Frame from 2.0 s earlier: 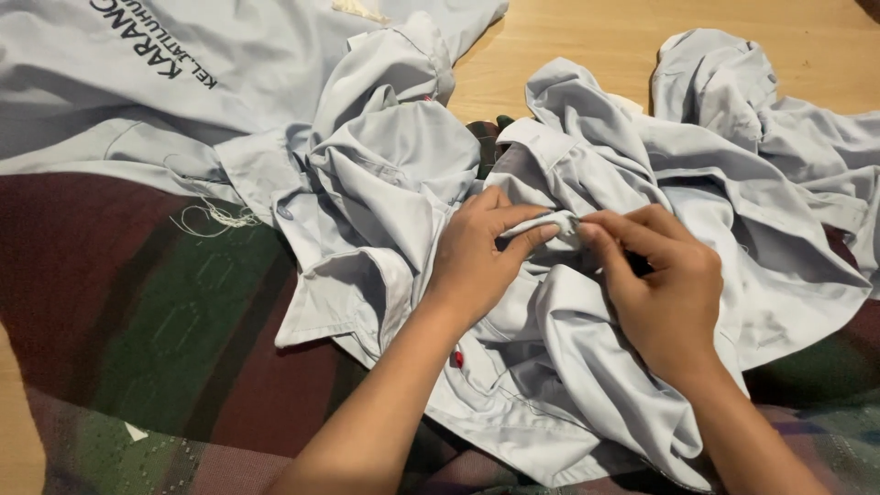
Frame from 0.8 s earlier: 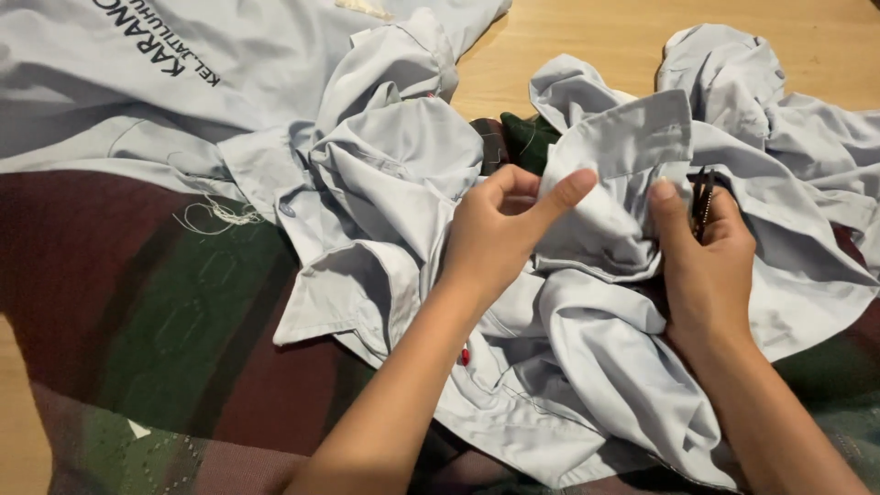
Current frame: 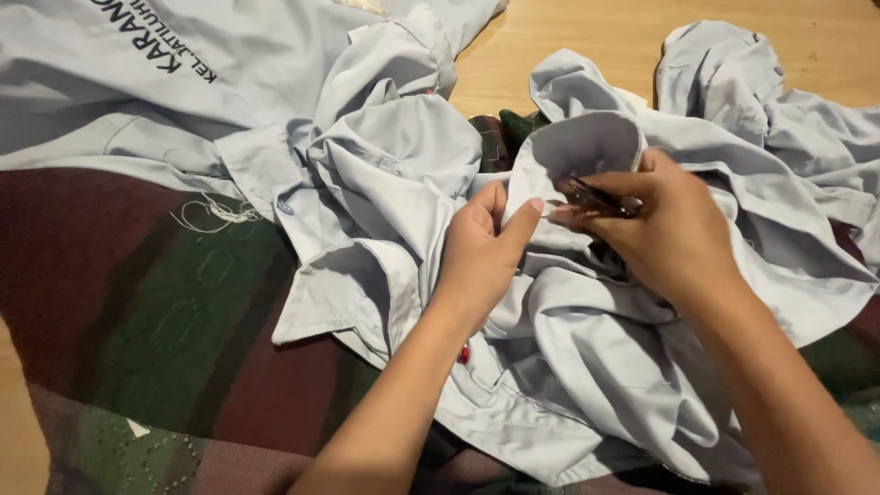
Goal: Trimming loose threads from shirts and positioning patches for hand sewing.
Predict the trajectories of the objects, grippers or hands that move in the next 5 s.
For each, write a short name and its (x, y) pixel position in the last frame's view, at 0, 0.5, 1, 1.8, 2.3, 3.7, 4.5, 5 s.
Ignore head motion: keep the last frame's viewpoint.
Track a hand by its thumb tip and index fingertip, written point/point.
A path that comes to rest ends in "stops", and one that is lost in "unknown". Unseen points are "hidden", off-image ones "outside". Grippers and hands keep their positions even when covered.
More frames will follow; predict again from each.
black thread snips: (602, 198) (619, 197) (615, 214) (600, 228) (580, 224) (569, 212) (637, 193) (707, 185)
left hand: (534, 207)/(513, 232) (557, 218)/(568, 204) (565, 232)/(563, 221) (543, 210)/(545, 209) (540, 209)/(539, 209) (536, 210)/(536, 205) (538, 176)/(529, 194) (506, 172)/(502, 182)
right hand: (560, 223)/(579, 188) (578, 212)/(579, 203) (575, 222)/(575, 203) (595, 253)/(576, 213) (591, 246)/(573, 216) (589, 234)/(567, 211) (619, 205)/(625, 185) (671, 199)/(672, 173)

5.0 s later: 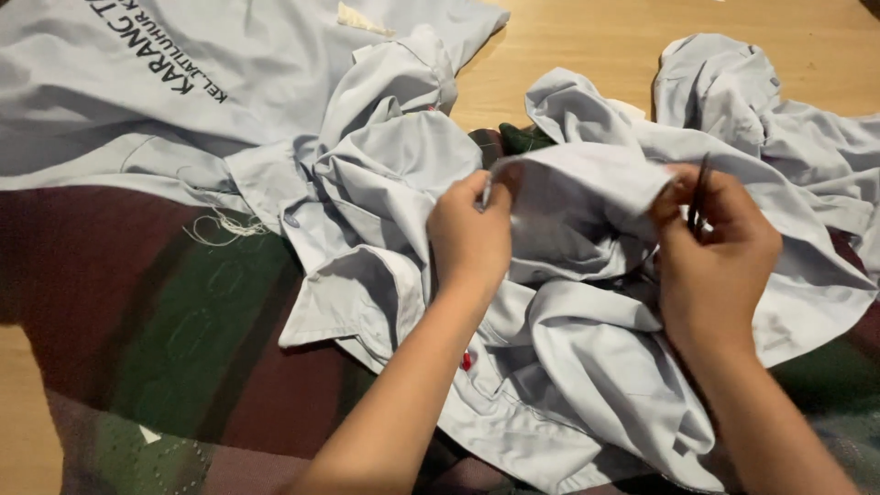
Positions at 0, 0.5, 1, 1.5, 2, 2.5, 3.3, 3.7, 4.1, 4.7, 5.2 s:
light gray button-up shirt with patches: (550, 272) (531, 269) (573, 287) (604, 287) (574, 273) (579, 273) (577, 275) (577, 277) (568, 279) (564, 276) (560, 274)
black thread snips: (698, 195) (586, 298) (734, 218) (719, 215) (738, 219) (723, 208) (697, 188) (658, 201) (669, 186) (614, 210) (616, 213)
left hand: (503, 184)/(501, 194) (486, 116)/(497, 150) (556, 256)/(577, 248) (627, 233)/(595, 265) (556, 254)/(542, 221) (558, 258)/(545, 245) (560, 265)/(547, 271) (558, 266)/(554, 261) (557, 274)/(573, 244) (545, 205)/(547, 208) (546, 216)/(534, 202)
right hand: (664, 209)/(665, 184) (567, 310)/(542, 267) (712, 194)/(735, 155) (689, 201)/(656, 219) (697, 195)/(666, 207) (670, 212)/(663, 209) (648, 170)/(637, 174) (601, 189)/(598, 181) (616, 187)/(613, 190) (574, 210)/(573, 213) (579, 219)/(573, 210)

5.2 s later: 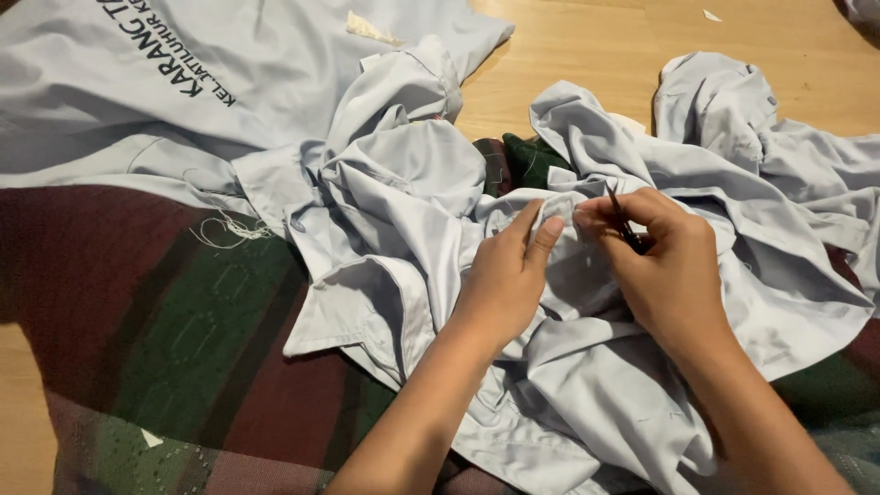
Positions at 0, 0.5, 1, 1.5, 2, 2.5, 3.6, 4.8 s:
black thread snips: (624, 223) (621, 219) (616, 223) (693, 213) (633, 235) (615, 215) (646, 226) (583, 250)
left hand: (554, 224)/(541, 209) (554, 227)/(543, 210) (555, 231)/(544, 210) (544, 225)/(525, 216) (547, 230)/(534, 216) (558, 227)/(546, 214) (553, 232)/(538, 220) (525, 253)/(544, 220)
right hand: (587, 228)/(582, 219) (588, 225)/(582, 228) (587, 227)/(581, 230) (649, 207)/(644, 212) (581, 227)/(583, 206) (601, 227)/(595, 221) (625, 215)/(616, 221) (570, 260)/(558, 232)

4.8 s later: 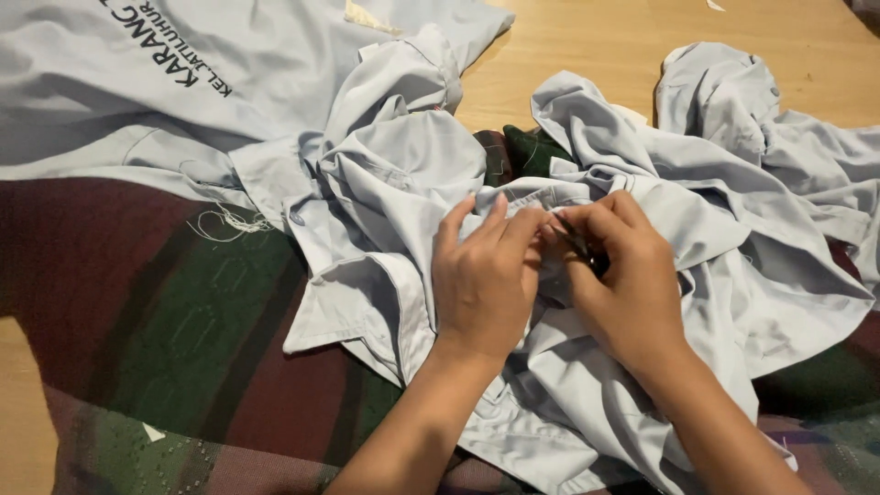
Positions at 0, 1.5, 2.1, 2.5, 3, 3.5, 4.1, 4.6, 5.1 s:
light gray button-up shirt with patches: (550, 286) (547, 279) (564, 256) (548, 270) (547, 271) (547, 269) (548, 273) stops
black thread snips: (580, 245) (580, 238) (784, 229) (748, 230) (639, 251) (628, 253) (747, 289) (651, 231) (655, 262)
left hand: (523, 249)/(541, 215) (535, 230)/(538, 216) (578, 251)/(549, 187) (469, 197)/(483, 200) (501, 219)/(492, 187) (488, 181)/(495, 188) (498, 209)/(493, 193) (512, 234)/(514, 225) (441, 200)/(435, 192)
right hand: (568, 255)/(556, 227) (547, 236)/(561, 220) (729, 196)/(743, 199) (705, 212)/(722, 184) (584, 266)/(593, 234) (610, 279)/(598, 252) (777, 257)/(765, 230) (624, 232)/(609, 207) (688, 323)/(684, 253)

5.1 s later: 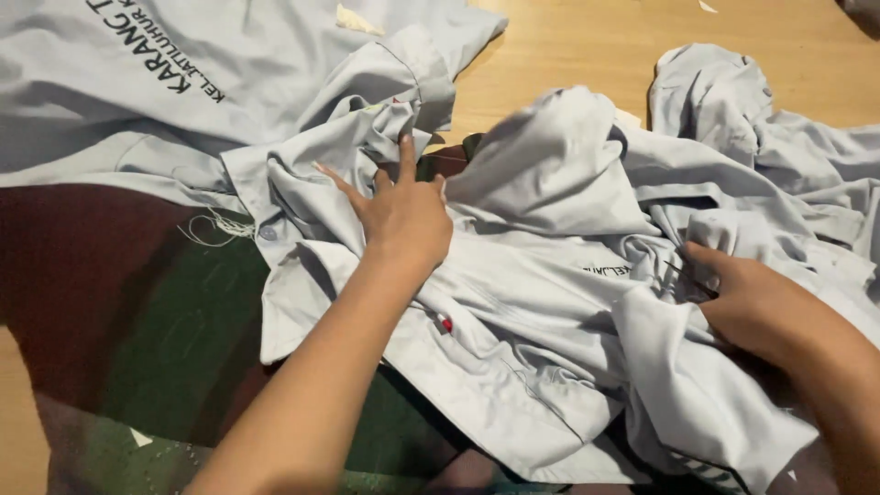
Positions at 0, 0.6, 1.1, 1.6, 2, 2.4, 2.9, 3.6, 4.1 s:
light gray button-up shirt with patches: (543, 272) (546, 260) (549, 249) (550, 254) (535, 254) (558, 245) (547, 244) (562, 226) (581, 262)
black thread snips: (658, 258) (664, 290) (650, 205) (621, 295) (580, 245) (708, 231) (588, 245) (673, 201) (656, 239)
left hand: (442, 198)/(436, 189) (510, 325)/(520, 234) (490, 270)/(470, 128) (490, 288)/(487, 274) (491, 283)/(454, 191) (565, 315)/(545, 248) (558, 333)/(539, 300) (585, 309)/(580, 271) (572, 264)/(580, 211)
right hand: (693, 320)/(690, 250) (695, 328)/(657, 283) (635, 230)/(629, 181) (632, 316)/(595, 285) (542, 245)/(597, 245) (678, 232)/(709, 248) (560, 268)/(560, 219) (666, 207)/(685, 192) (620, 242)/(630, 219)

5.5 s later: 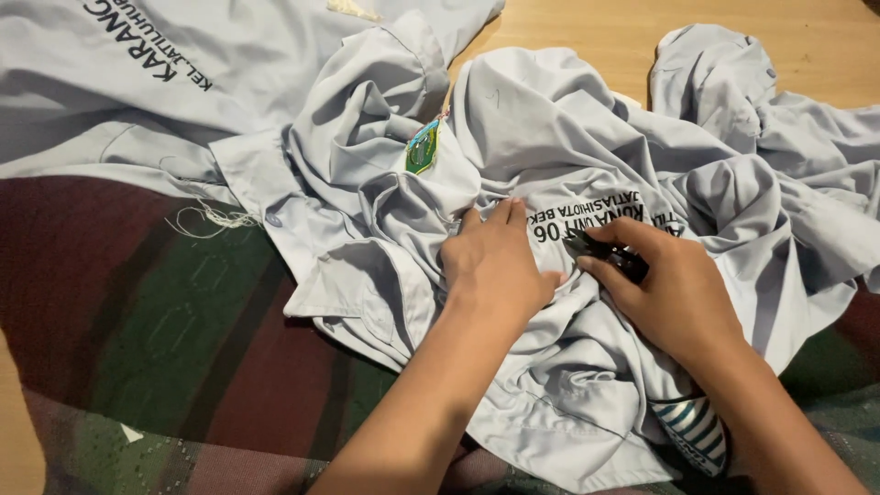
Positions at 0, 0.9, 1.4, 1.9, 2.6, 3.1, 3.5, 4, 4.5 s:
light gray button-up shirt with patches: (553, 247) (552, 248) (557, 245) (557, 242) (540, 246) (541, 250) (524, 246) (552, 256) (536, 239)
black thread snips: (605, 252) (604, 252) (604, 245) (653, 230) (591, 247) (622, 247) (731, 239) (648, 254) (770, 230)
left hand: (554, 278)/(510, 202) (557, 278)/(511, 201) (558, 267)/(513, 207) (556, 279)/(505, 209) (539, 280)/(506, 247) (499, 242)/(418, 202) (383, 241)/(352, 146) (527, 287)/(544, 234) (441, 184)/(425, 174)
right hand: (587, 268)/(595, 239) (586, 267)/(597, 242) (588, 261)/(603, 239) (631, 228)/(653, 211) (544, 260)/(596, 217) (582, 257)/(649, 205) (681, 248)/(678, 227) (612, 285)/(606, 270) (714, 230)/(696, 213)

